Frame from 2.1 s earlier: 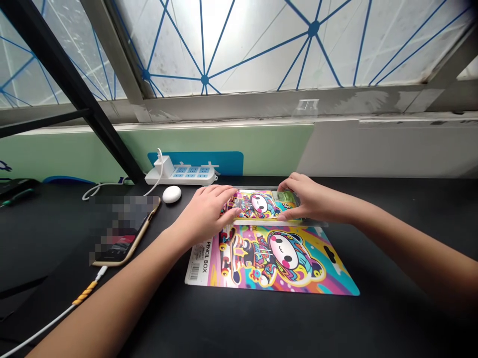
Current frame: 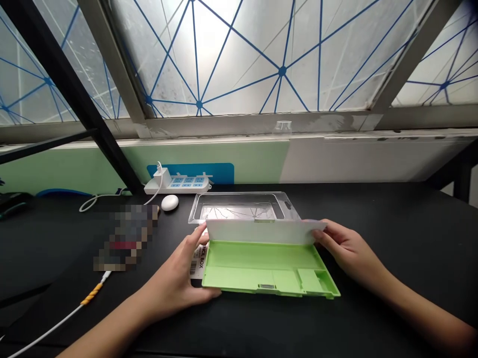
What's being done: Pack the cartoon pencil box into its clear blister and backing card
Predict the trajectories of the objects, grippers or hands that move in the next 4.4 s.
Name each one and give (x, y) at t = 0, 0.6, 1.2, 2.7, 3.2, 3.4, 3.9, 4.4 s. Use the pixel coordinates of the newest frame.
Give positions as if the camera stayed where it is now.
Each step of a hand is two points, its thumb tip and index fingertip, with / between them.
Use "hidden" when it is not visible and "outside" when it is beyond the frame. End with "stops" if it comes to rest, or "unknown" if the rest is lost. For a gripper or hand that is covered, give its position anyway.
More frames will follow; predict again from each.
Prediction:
cartoon pencil box: (266, 265) (266, 265) (265, 266) (257, 260) (258, 257) (257, 257) (261, 259) (262, 257)
left hand: (210, 286)/(206, 224) (212, 289)/(219, 247) (207, 286)/(210, 247) (215, 281)/(208, 222) (216, 277)/(220, 238) (201, 257)/(212, 232) (211, 272)/(214, 231) (200, 256)/(210, 229)
right hand: (311, 232)/(309, 240) (311, 236)/(314, 241) (326, 301)/(312, 253) (263, 254)/(266, 241) (243, 245)/(252, 237) (252, 278)/(254, 269) (330, 344)/(302, 252) (323, 276)/(309, 237)

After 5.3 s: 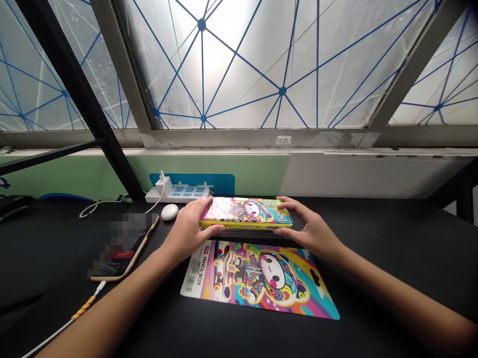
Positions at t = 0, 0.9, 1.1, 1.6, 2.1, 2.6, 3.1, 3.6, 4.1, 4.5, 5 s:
cartoon pencil box: (246, 212) (245, 222) (246, 221) (226, 216) (222, 219) (223, 234) (227, 241) (227, 239) (239, 251) (238, 252) (210, 249)
clear plastic blister: (248, 228) (248, 221) (249, 222) (230, 217) (227, 220) (227, 235) (232, 242) (233, 241) (245, 252) (240, 251) (202, 246)
cartoon printed backing card: (257, 276) (257, 276) (252, 272) (254, 278) (255, 308) (304, 246) (321, 251) (326, 248) (314, 261) (317, 261) (280, 255)
left hand: (221, 223)/(215, 198) (223, 239)/(224, 211) (213, 232)/(226, 218) (202, 230)/(209, 215) (213, 222)/(217, 217) (217, 228)/(208, 234) (220, 234)/(222, 229) (220, 235)/(223, 229) (227, 228)/(232, 231) (189, 204)/(203, 205) (185, 204)/(203, 204)
right hand: (277, 229)/(279, 211) (285, 249)/(277, 245) (273, 285)/(260, 262) (263, 267)/(262, 246) (273, 254)/(284, 253) (297, 218)/(300, 222) (289, 228)/(299, 236) (295, 224)/(306, 232) (282, 231)/(290, 241) (291, 244)/(293, 240) (251, 240)/(254, 229)

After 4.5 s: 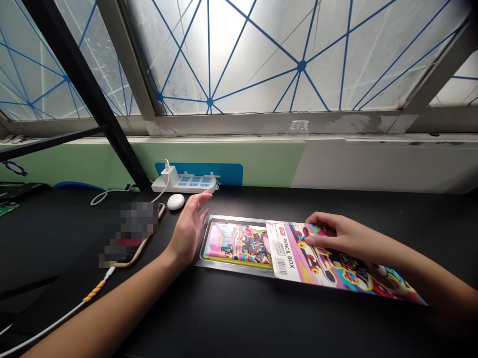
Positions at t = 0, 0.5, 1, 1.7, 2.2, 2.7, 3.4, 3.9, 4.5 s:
cartoon pencil box: (246, 246) (216, 242) hidden hidden (251, 219) (249, 242) (257, 236) (259, 235) (256, 230)
clear plastic blister: (250, 248) (214, 243) hidden hidden (252, 219) (251, 243) (259, 237) (261, 236) (258, 232)
cartoon printed backing card: (333, 259) (291, 250) (266, 247) (269, 246) (252, 234) (248, 266) (258, 258) (261, 258) (256, 251)
left hand: (194, 194)/(209, 195) (190, 194)/(209, 195) (210, 222)/(210, 204) (206, 204)/(211, 205) (200, 192)/(216, 205) (217, 249)/(232, 225) (218, 254)/(239, 224) (230, 253)/(237, 217) (215, 245)/(228, 210)
right hand: (305, 239)/(305, 235) (260, 234)/(262, 222) (253, 232)/(255, 217) (282, 226)/(294, 226) (295, 236)/(300, 232) (295, 260)/(288, 261) (284, 255)/(278, 218) (279, 257)/(275, 220) (287, 251)/(279, 213)

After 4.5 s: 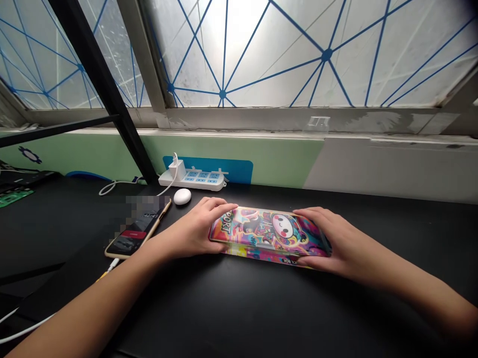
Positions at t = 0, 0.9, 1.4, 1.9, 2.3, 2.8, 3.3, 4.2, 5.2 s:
cartoon pencil box: (267, 232) (266, 227) hidden hidden hidden hidden hidden (253, 221) (259, 215)
clear plastic blister: (270, 234) (269, 227) hidden hidden hidden hidden hidden (258, 221) (265, 214)
cartoon printed backing card: (267, 255) (269, 219) (276, 229) (283, 236) (282, 235) (308, 242) (288, 226) (382, 242) (255, 263)
left hand: (223, 245)/(238, 208) (231, 227)/(235, 208) (234, 238)/(238, 235) (240, 254)/(238, 204) (239, 254)/(237, 205) (244, 265)/(244, 209) (227, 244)/(227, 203) (217, 231)/(223, 200) (231, 232)/(228, 201)
right hand: (301, 257)/(294, 215) (311, 241)/(300, 228) (299, 252)/(283, 234) (282, 275)/(266, 233) (303, 284)/(280, 237) (277, 271)/(265, 230) (229, 249)/(221, 216) (348, 238)/(313, 221) (201, 291)/(199, 263)

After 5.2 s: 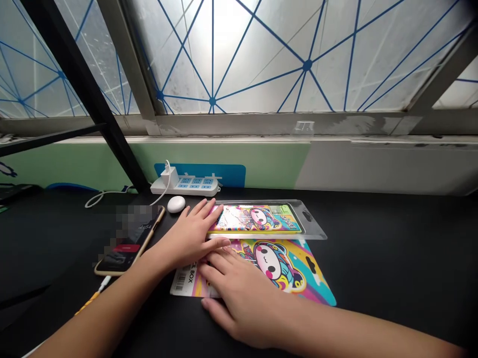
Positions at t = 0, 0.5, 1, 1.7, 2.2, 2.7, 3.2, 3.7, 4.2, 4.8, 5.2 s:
cartoon pencil box: (254, 219) (254, 220) (254, 222) (254, 221) (248, 220) (259, 272) (265, 278) (280, 290) (281, 279) (272, 277) (262, 279)
cartoon printed backing card: (252, 268) (187, 271) stops
right hand: (199, 303)/(197, 273) (275, 241)/(266, 240) (272, 251)/(267, 257) (271, 228)/(269, 212) (271, 229)/(278, 209) unknown

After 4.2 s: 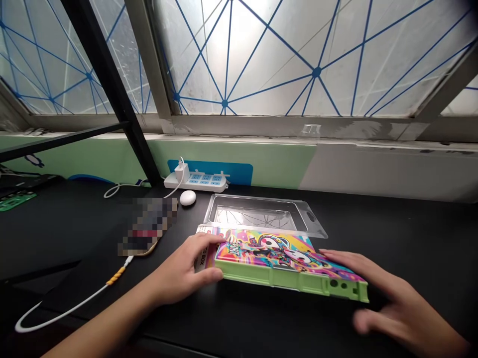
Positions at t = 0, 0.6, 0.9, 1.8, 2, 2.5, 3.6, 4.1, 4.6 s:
cartoon pencil box: (284, 265) (276, 264) (267, 264) (263, 258) (266, 261) (271, 262) (258, 215) (261, 216) (241, 210)
clear plastic blister: (263, 215) (263, 215) (263, 215) (263, 215) (263, 215) (263, 215) (263, 215) (268, 216) (248, 211)
cartoon printed backing card: (254, 235) (254, 235) (254, 235) (254, 235) (254, 235) (254, 235) (254, 235) (258, 257) (269, 279)
left hand: (222, 273)/(225, 241) (222, 261)/(223, 233) (223, 300)/(218, 225) (208, 249)/(222, 233) (219, 273)/(220, 231) (201, 249)/(218, 230) (229, 217)/(223, 200) (256, 233)/(250, 204) (242, 218)/(233, 200)
right hand: (351, 307)/(327, 256) (317, 262)/(329, 279) (293, 261)/(298, 249) (265, 277)/(268, 273) outside/(288, 337) (340, 291)/(325, 250) (299, 229)/(293, 217) (286, 326)/(261, 276) (280, 290)/(275, 265)

